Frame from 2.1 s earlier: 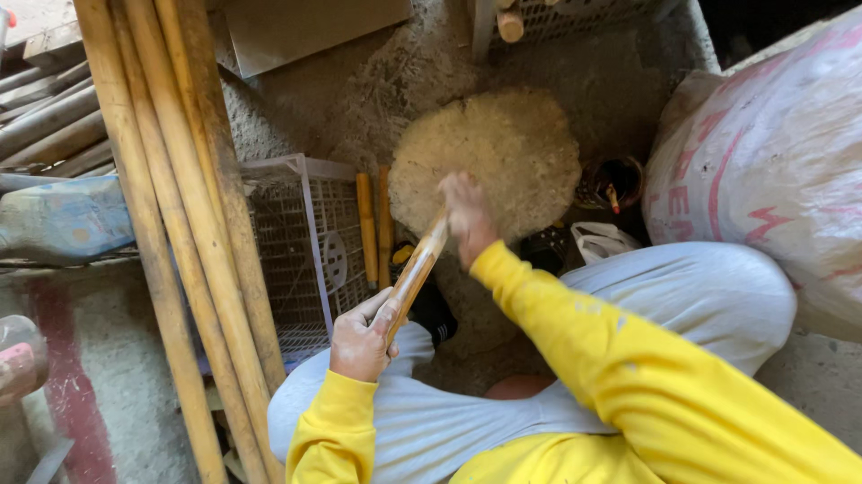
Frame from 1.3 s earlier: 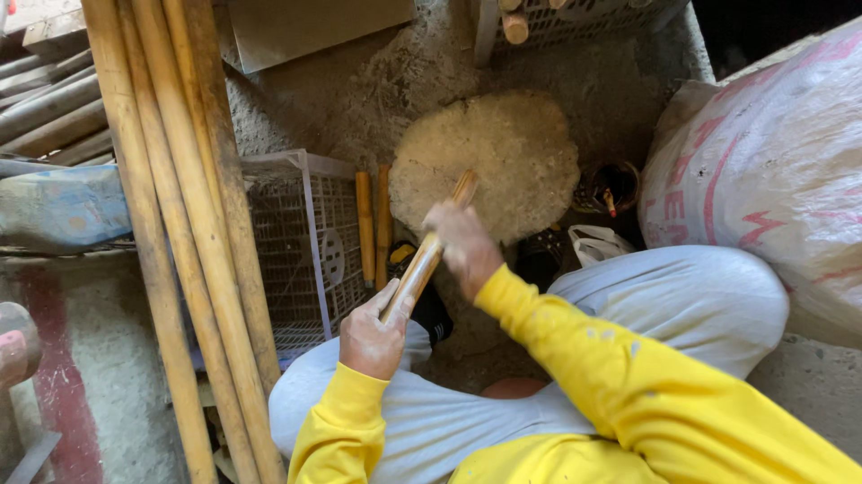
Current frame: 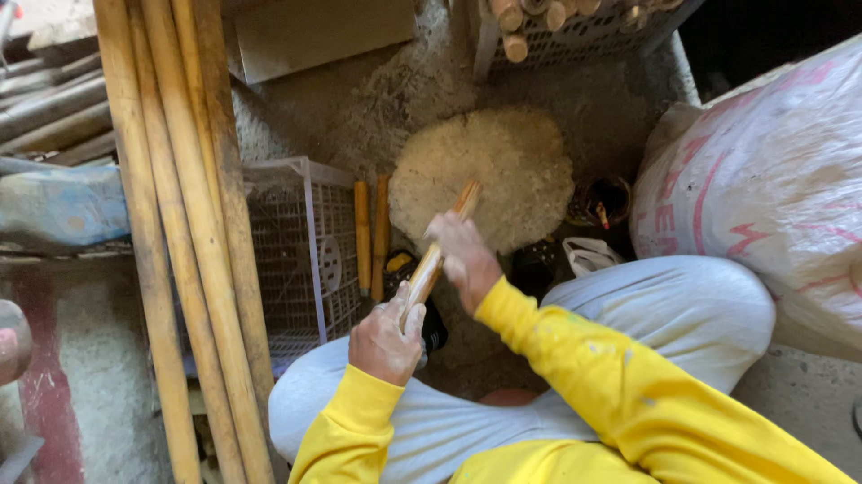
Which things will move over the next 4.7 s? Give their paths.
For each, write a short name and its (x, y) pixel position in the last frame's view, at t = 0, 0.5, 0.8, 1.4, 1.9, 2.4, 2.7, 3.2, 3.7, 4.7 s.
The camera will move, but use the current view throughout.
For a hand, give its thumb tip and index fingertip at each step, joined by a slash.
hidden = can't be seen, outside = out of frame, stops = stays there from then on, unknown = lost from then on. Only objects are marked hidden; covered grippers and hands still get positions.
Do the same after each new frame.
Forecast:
short bamboo stick: (435, 257) (437, 253) (435, 258) (439, 254) (436, 256) (425, 265) (422, 272) stops
small piece of sandpaper: hidden hidden hidden hidden hidden (454, 195) (412, 256) (432, 227) (451, 200) hidden
left hand: (420, 307)/(406, 282) (421, 310)/(407, 284) (422, 311)/(407, 284) (424, 313)/(412, 286) (423, 313)/(410, 284) (402, 309)/(399, 293) (408, 315)/(394, 295) (409, 318)/(394, 295) (414, 319)/(398, 295) (416, 326)/(400, 298)
right hand: (449, 246)/(436, 217) (445, 266)/(429, 233) (456, 223)/(442, 203) (455, 236)/(444, 212) (457, 214)/(452, 179) (451, 209)/(445, 177) (430, 270)/(415, 235) (435, 249)/(430, 229) (447, 232)/(439, 204) (440, 267)/(427, 243)

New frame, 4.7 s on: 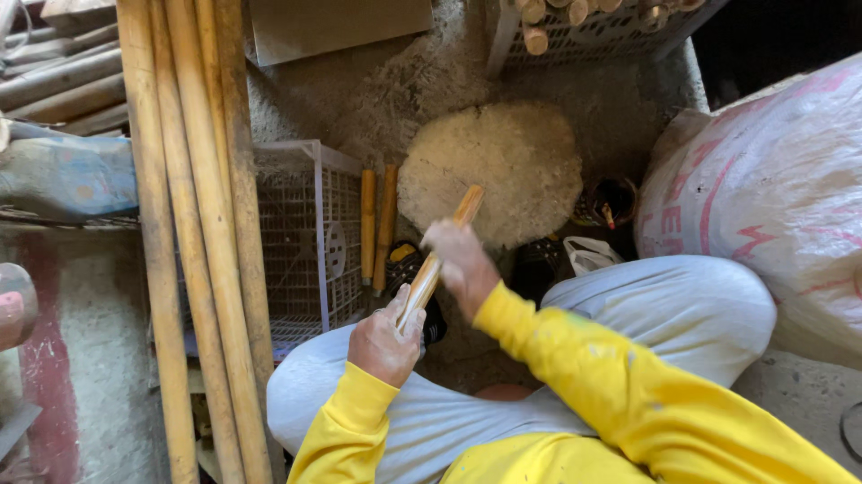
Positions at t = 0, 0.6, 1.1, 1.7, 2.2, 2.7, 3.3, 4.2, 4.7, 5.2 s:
left hand: (421, 313)/(406, 285) (421, 318)/(406, 289) (416, 308)/(403, 286) (412, 301)/(405, 283) (411, 306)/(407, 287) (409, 305)/(409, 291) (409, 302)/(405, 286) (420, 307)/(406, 281) (411, 298)/(417, 294) (411, 307)/(397, 291)
right hand: (447, 257)/(434, 233) (449, 237)/(440, 225) (459, 222)/(450, 195) (445, 224)/(438, 204) (449, 245)/(432, 223) (456, 225)/(444, 196) (456, 218)/(450, 184) (442, 247)/(431, 221) (464, 196)/(457, 168) (449, 230)/(440, 210)

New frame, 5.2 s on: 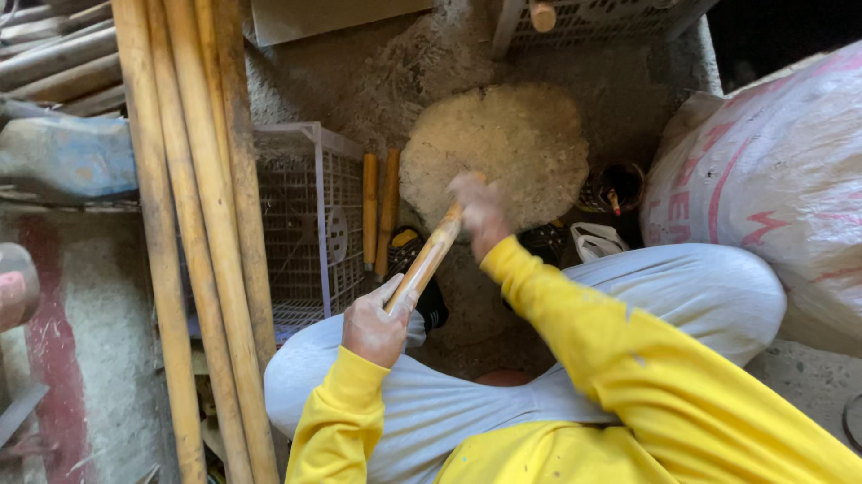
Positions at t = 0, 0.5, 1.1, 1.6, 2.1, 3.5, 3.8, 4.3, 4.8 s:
small piece of sandpaper: (465, 173) (465, 173) (423, 229) hidden hidden hidden hidden (468, 177) (459, 178)
left hand: (413, 292)/(399, 275) (415, 288)/(401, 272) (410, 291)/(408, 278) (405, 288)/(416, 282) (404, 286)/(414, 279) (416, 290)/(401, 272) (417, 297)/(401, 276) (404, 286)/(414, 274) (402, 292)/(408, 280)
right hand: (453, 213)/(443, 193) (458, 202)/(451, 179) (452, 231)/(436, 207) (447, 237)/(432, 210) (457, 202)/(451, 176) (466, 209)/(456, 185) (466, 206)/(454, 182) (468, 193)/(463, 163) (457, 211)/(447, 184)

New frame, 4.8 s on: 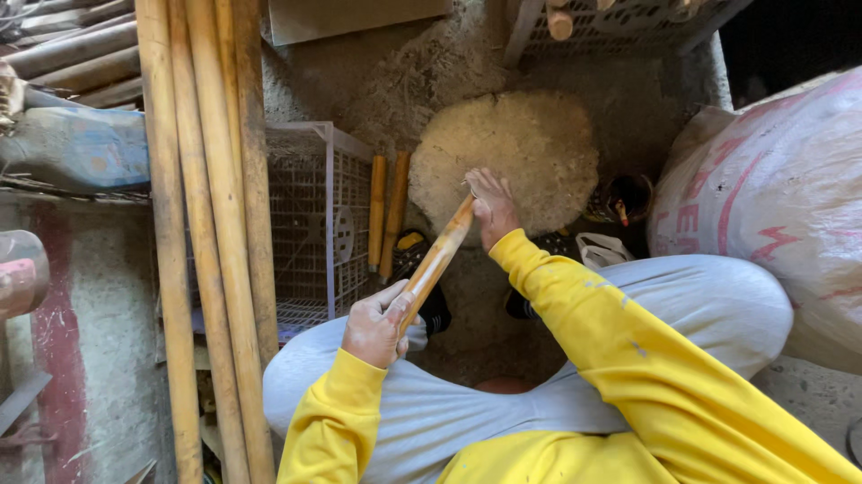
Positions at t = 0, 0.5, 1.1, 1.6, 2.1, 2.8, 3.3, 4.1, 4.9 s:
left hand: (409, 295)/(415, 282) (411, 295)/(419, 283) (413, 300)/(413, 283) (419, 298)/(415, 280) (420, 296)/(416, 278) (422, 300)/(416, 280) (423, 300)/(416, 281) stops
right hand: (467, 215)/(458, 188) (463, 233)/(451, 205) (451, 243)/(437, 223) (465, 219)/(460, 186) (468, 213)/(465, 183) (455, 244)/(439, 222) (466, 221)/(455, 198) (454, 244)/(443, 218) (448, 271)/(436, 241)

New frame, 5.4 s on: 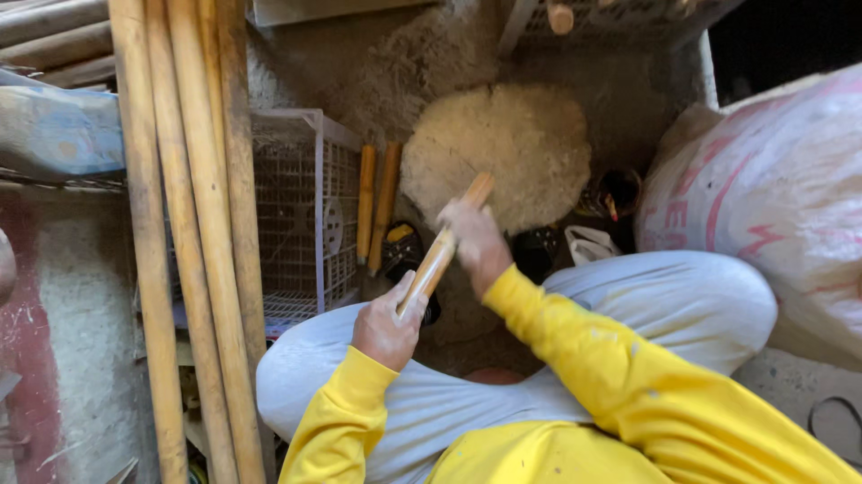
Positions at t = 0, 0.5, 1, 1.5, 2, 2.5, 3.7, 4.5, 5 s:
small piece of sandpaper: hidden hidden hidden hidden (440, 228) hidden (472, 173) hidden hidden
right hand: (455, 230)/(443, 212) (471, 202)/(466, 171) (470, 194)/(469, 166) (462, 204)/(449, 189) (460, 221)/(445, 189) (450, 239)/(433, 220) (472, 189)/(464, 160) (452, 232)/(437, 213) (468, 205)/(460, 178)

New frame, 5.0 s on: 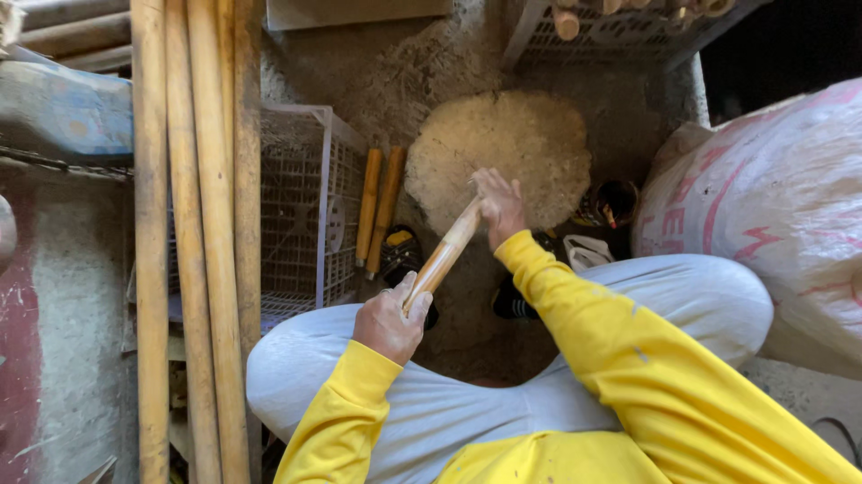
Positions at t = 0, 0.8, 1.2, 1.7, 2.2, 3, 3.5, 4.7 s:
left hand: (428, 296)/(412, 273) (428, 296)/(413, 272) (426, 292)/(410, 275) (423, 289)/(412, 278) (424, 285)/(427, 283) stops
right hand: (472, 207)/(464, 181) (461, 223)/(453, 207) (460, 236)/(445, 216) (468, 218)/(461, 190) (473, 199)/(465, 180) (472, 204)/(466, 174) (473, 190)/(473, 158) (464, 211)/(454, 193)

